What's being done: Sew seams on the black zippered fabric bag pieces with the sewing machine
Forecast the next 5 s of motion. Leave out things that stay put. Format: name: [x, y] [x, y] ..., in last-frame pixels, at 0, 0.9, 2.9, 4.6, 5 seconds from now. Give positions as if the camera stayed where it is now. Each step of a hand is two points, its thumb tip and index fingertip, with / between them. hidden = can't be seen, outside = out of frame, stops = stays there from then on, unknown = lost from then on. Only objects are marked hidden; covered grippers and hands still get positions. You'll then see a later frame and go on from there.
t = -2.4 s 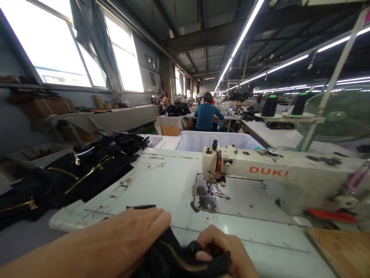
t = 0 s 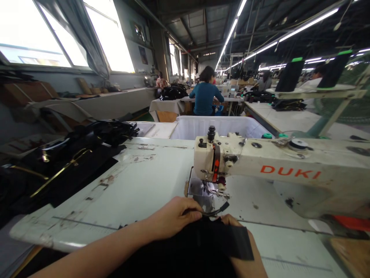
black fabric bag piece with gold zipper: [188, 252] [179, 249] [178, 258] [178, 262] [180, 262]
left hand: [201, 214]/[206, 219] [201, 235]/[203, 233] [191, 229]/[197, 218] [193, 231]/[194, 232] [193, 227]/[196, 226]
right hand: [221, 232]/[221, 236] [214, 237]/[210, 236] [220, 242]/[224, 239] [218, 243]/[224, 268] [211, 228]/[211, 237]

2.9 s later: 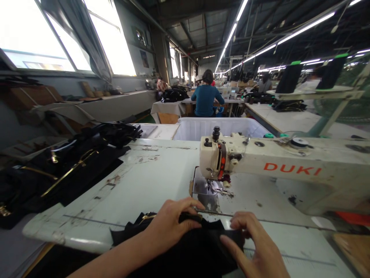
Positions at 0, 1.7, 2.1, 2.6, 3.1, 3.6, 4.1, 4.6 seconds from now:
black fabric bag piece with gold zipper: [188, 251] [188, 254] [189, 254] [176, 218] [177, 212] [174, 207] stops
left hand: [199, 224]/[205, 214] [201, 225]/[202, 226] [201, 222]/[203, 221] [202, 192]/[202, 189] [205, 200]/[208, 201] [206, 208]/[206, 208] [207, 208]/[208, 208] [206, 207]/[210, 206]
right hand: [227, 236]/[230, 233] [225, 236]/[231, 260] [218, 223]/[218, 232] [221, 196]/[213, 195] [224, 199]/[215, 192] [225, 206]/[215, 189] [217, 195]/[215, 195] [219, 196]/[216, 196]

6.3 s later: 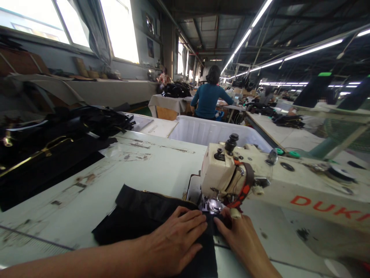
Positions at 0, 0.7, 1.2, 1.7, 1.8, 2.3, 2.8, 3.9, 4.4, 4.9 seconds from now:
black fabric bag piece with gold zipper: [156, 227] [156, 226] [156, 226] [160, 216] [161, 214] [162, 211] [161, 208] [163, 214] [162, 215] [163, 205]
left hand: [203, 248]/[214, 227] [200, 248]/[215, 225] [201, 246]/[214, 225] [194, 234]/[208, 219] [194, 232]/[209, 218] [196, 233]/[209, 215] [195, 236]/[211, 215] [196, 234]/[208, 211] [197, 242]/[210, 224] [198, 246]/[211, 216]
right hand: [219, 216]/[220, 222] [214, 241]/[208, 225] [218, 239]/[210, 222] [210, 227]/[205, 211] [210, 227]/[204, 210] [211, 226]/[207, 209] [212, 225]/[206, 208] [221, 223]/[213, 216] [215, 240]/[208, 231] [213, 233]/[206, 222]

